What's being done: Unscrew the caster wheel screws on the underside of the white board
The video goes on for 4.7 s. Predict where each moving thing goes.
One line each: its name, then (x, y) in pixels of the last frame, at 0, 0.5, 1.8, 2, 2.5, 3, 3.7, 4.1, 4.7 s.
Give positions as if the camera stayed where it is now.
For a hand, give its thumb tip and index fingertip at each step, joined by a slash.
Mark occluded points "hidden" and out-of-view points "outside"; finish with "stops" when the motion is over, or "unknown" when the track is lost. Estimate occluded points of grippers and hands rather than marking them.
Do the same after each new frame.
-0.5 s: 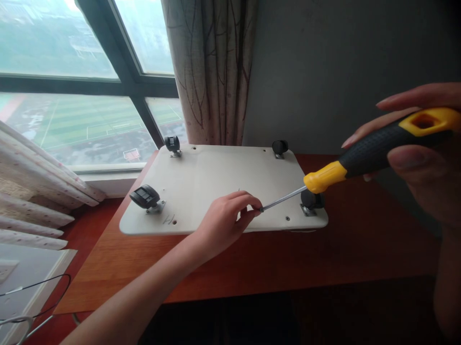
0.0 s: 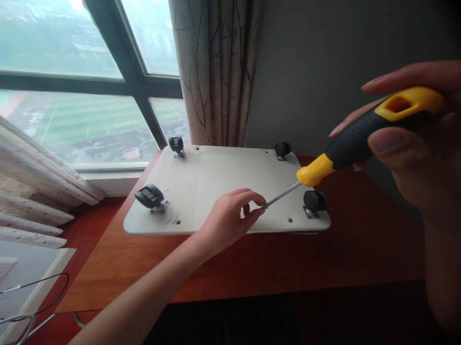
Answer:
yellow and black screwdriver: hidden (326, 127) (289, 108) (288, 111) (287, 112) (283, 112) (289, 115) (284, 113) (283, 113)
metal screw: (264, 207) (264, 186) (265, 151) stops
left hand: (260, 211)/(264, 209) (249, 209)/(254, 205) (239, 216)/(246, 214) (239, 216)/(246, 214) (240, 220)/(247, 218) (241, 223)/(249, 222) (241, 223)/(248, 222) (245, 230)/(250, 226) (244, 229)/(249, 225)

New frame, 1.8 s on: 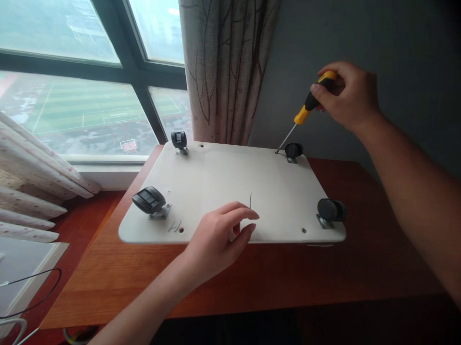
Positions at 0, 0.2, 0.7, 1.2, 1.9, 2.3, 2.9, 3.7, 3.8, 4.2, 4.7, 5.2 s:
yellow and black screwdriver: (308, 105) (306, 108) (304, 110) (301, 110) (306, 113) (301, 111) stops
left hand: (251, 227)/(259, 224) (251, 226)/(259, 224) (252, 230)/(260, 228) (253, 233)/(261, 232) (253, 233)/(260, 232) (256, 241)/(261, 236) stops
right hand: (309, 91)/(316, 79) (307, 97)/(312, 86) (302, 94)/(307, 90) (297, 102)/(300, 94) (303, 97)/(308, 97) (294, 102)/(300, 94) (297, 100)/(299, 94) (297, 105)/(296, 95) (297, 104)/(301, 92) stops

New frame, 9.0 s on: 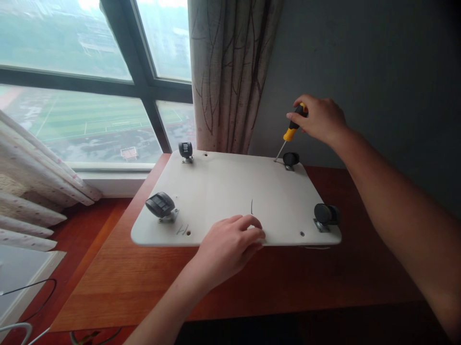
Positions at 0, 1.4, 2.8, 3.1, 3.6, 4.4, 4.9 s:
yellow and black screwdriver: (292, 127) (320, 260) (297, 268) (296, 269) (298, 270) (297, 273) (295, 273)
metal screw: hidden (209, 266) hidden hidden hidden (219, 264) (188, 234)
left hand: (258, 242)/(261, 243) (197, 278)/(209, 272) (214, 275)/(221, 272) (205, 272)/(221, 269) (223, 271)/(225, 275) (213, 265)/(220, 263) (185, 235)/(185, 230)
right hand: (287, 116)/(293, 110) (348, 254)/(347, 240) (316, 264)/(312, 250) (316, 264)/(311, 250) (317, 264)/(312, 250) (317, 267)/(312, 254) (315, 268)/(310, 254)

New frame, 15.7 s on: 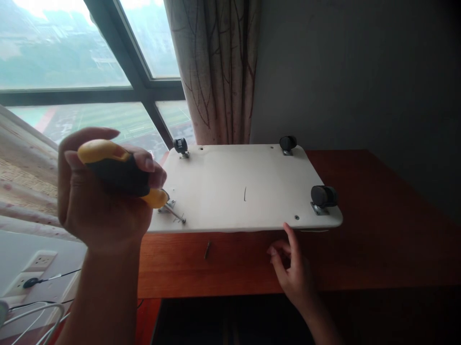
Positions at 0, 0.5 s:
left hand: (50, 138)/(115, 143) (37, 139)/(108, 143)

